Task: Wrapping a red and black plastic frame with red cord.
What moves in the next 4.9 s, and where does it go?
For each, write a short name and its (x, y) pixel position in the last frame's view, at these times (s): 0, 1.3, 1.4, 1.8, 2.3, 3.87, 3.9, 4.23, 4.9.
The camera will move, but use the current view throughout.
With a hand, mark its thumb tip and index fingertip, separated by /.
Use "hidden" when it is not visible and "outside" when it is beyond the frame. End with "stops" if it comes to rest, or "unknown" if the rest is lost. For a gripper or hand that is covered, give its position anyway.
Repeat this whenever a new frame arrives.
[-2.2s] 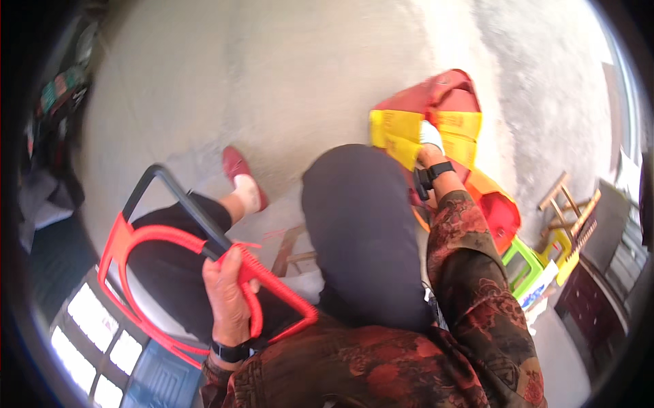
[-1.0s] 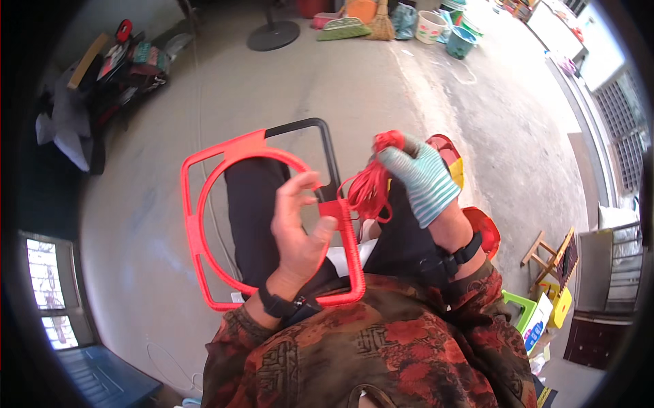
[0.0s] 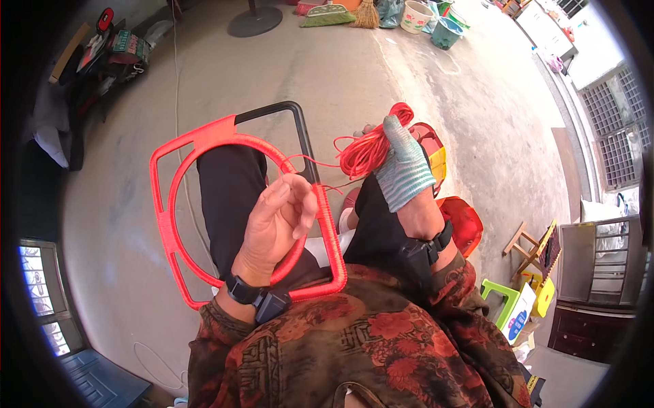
red and black plastic frame: (243, 204) (243, 204) (243, 204) (243, 204) (243, 204) (106, 190) (108, 193) (242, 200) (260, 191)
bundle of red cord: (372, 146) (433, 152) (433, 158) (446, 174) (343, 214) (436, 183) (434, 182) (375, 186) (281, 204)
left hand: (282, 184)/(305, 187) (331, 225)/(331, 241) (316, 207)/(318, 226) (268, 179)/(267, 207) (323, 209)/(319, 214) unknown
right hand: (391, 119)/(382, 119) (466, 123)/(449, 126) (459, 127)/(449, 135) (469, 154)/(458, 156) (325, 225)/(324, 197) (437, 149)/(438, 150) (435, 146)/(437, 148) (355, 156)/(351, 141) (256, 211)/(258, 198)

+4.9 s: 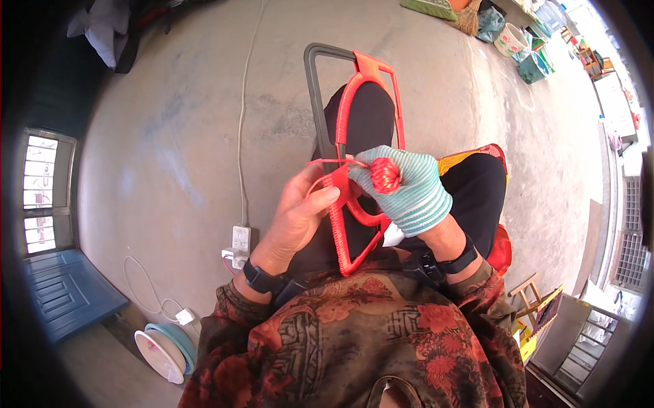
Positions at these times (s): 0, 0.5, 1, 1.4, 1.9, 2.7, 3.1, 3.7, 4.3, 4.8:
red and black plastic frame: (358, 153) (355, 152) (360, 151) (354, 152) (352, 154) (351, 152) (349, 152) (349, 151) (398, 160) (461, 107)
bundle of red cord: (384, 176) (357, 193) (369, 185) (399, 189) (394, 197) (364, 205) (358, 202) (390, 209) (467, 231) (496, 238)
left hand: (333, 188)/(344, 160) (324, 185)/(344, 163) (332, 191)/(346, 165) (331, 189)/(347, 163) (326, 190)/(345, 163) (327, 188)/(346, 160) (310, 170)/(323, 176) (308, 192)/(341, 160) (391, 205)/(398, 208) (496, 209)/(486, 201)
right hand: (354, 174)/(359, 161) (364, 181)/(342, 158) (352, 189)/(353, 168) (358, 187)/(367, 173) (364, 201)/(376, 215) (331, 218)/(340, 226) (334, 209)/(351, 174) (356, 223)/(365, 198) (478, 197)/(457, 197) (503, 209)/(491, 208)

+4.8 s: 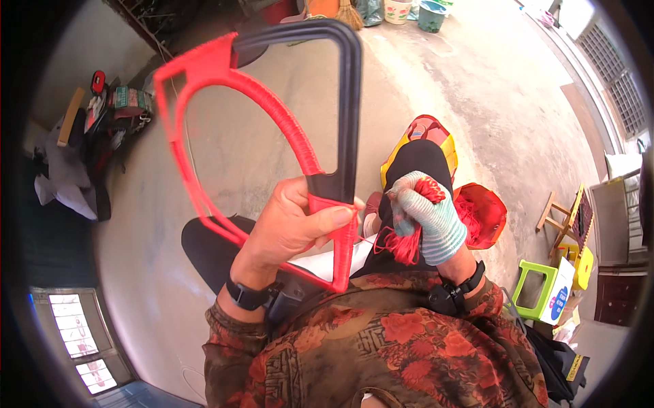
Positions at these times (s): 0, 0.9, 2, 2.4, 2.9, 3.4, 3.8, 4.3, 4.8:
red and black plastic frame: (264, 155) (245, 246) (242, 240) (250, 244) stops
bundle of red cord: (416, 219) (332, 220) (354, 258) (274, 219) (275, 230) (304, 183) (372, 229) (382, 197) (339, 208)
left hand: (353, 210)/(356, 202) (299, 225)/(306, 226) (284, 221)/(293, 224) (294, 225)/(318, 226) (258, 218)/(300, 213) (282, 230)/(302, 221) (290, 228)/(302, 225) (291, 226)/(305, 225) (288, 217)/(304, 221)
right hand: (402, 189)/(394, 195) (313, 233)/(323, 224) (340, 259)/(341, 254) (280, 180)/(255, 211) (277, 184)/(271, 164) (336, 165)/(334, 160) (391, 228)/(387, 214) (361, 201)/(353, 194) (311, 220)/(319, 221)

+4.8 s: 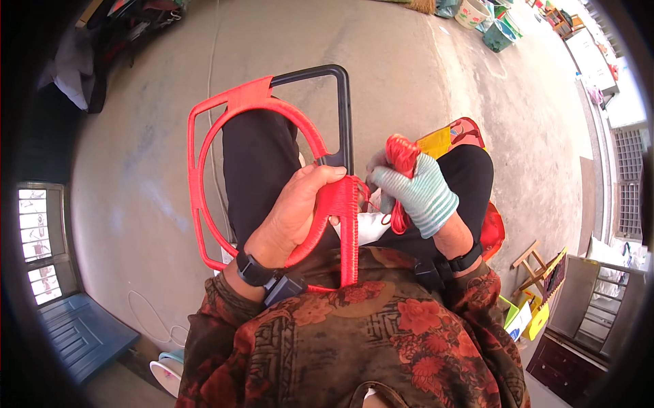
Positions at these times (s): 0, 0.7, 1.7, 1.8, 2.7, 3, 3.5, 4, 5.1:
bundle of red cord: (402, 175) (389, 176) (394, 141) (448, 143) (401, 188) (409, 180) (412, 179) (426, 179) (319, 142)
left hand: (336, 163)/(351, 174) (344, 163)/(353, 167) (350, 166)/(354, 172) (349, 166)/(352, 173) (347, 164)/(354, 174) (344, 162)/(352, 168) (349, 176)/(357, 171) (355, 185)/(365, 181) (316, 149)/(366, 173)
right hand: (368, 177)/(370, 180) (360, 186)/(368, 183) (370, 148)/(369, 134) (422, 133)/(416, 132) (375, 191)/(376, 195) (420, 141)/(405, 161) (424, 135)/(414, 157) (421, 149)/(424, 170) (339, 149)/(323, 132)

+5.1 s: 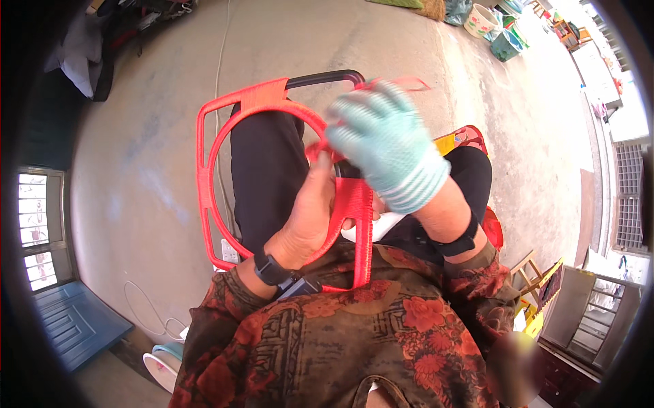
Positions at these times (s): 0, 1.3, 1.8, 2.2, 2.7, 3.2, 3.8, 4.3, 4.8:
bundle of red cord: (332, 143) (388, 187) (390, 193) (413, 175) (448, 218) (546, 243) (404, 174) (397, 167) (406, 186)
left hand: (329, 150)/(374, 175) (364, 187)/(376, 193) (364, 185)/(373, 187) (367, 184)/(375, 191) (372, 189)/(381, 192) (360, 180)/(368, 183) (361, 181)/(370, 184) (362, 182)/(370, 185) (358, 171)/(374, 183)
right hand: (351, 151)/(336, 133) (393, 196)/(394, 182) (394, 195)/(392, 175) (431, 151)/(414, 157) (462, 240)/(449, 217) (582, 227)/(572, 228) (388, 177)/(386, 159) (379, 169)/(385, 164) (392, 194)/(396, 184)

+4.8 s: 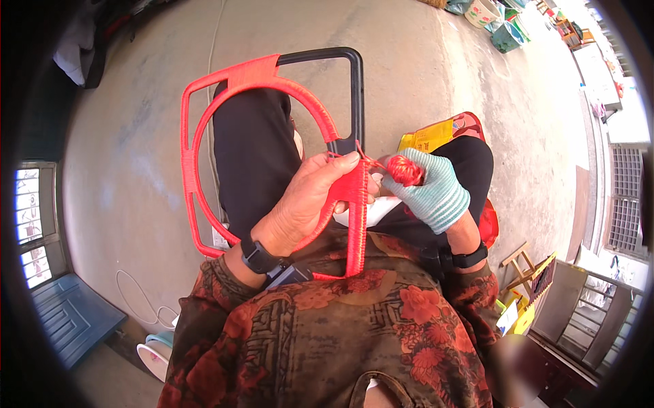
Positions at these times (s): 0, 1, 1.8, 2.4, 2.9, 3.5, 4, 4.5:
red and black plastic frame: (273, 161) (271, 161) (272, 164) (271, 156) (264, 166) (259, 170) (261, 175) (276, 161)
bundle of red cord: (404, 171) (437, 181) (372, 186) (393, 162) (384, 167) (420, 183) (543, 227) (366, 206)
left hand: (353, 153)/(370, 167) (356, 152)/(365, 165) (356, 164)/(372, 170) (364, 161)/(373, 180) (359, 169)/(368, 184) (364, 168)/(372, 181) (359, 167)/(370, 184) (327, 161)/(339, 155)
right hand: (389, 180)/(393, 168) (443, 141)/(436, 160) (382, 174)/(372, 154) (366, 155)/(364, 159) (367, 172)/(368, 167) (427, 155)/(417, 144) (535, 208)/(526, 202) (342, 175)/(348, 140)

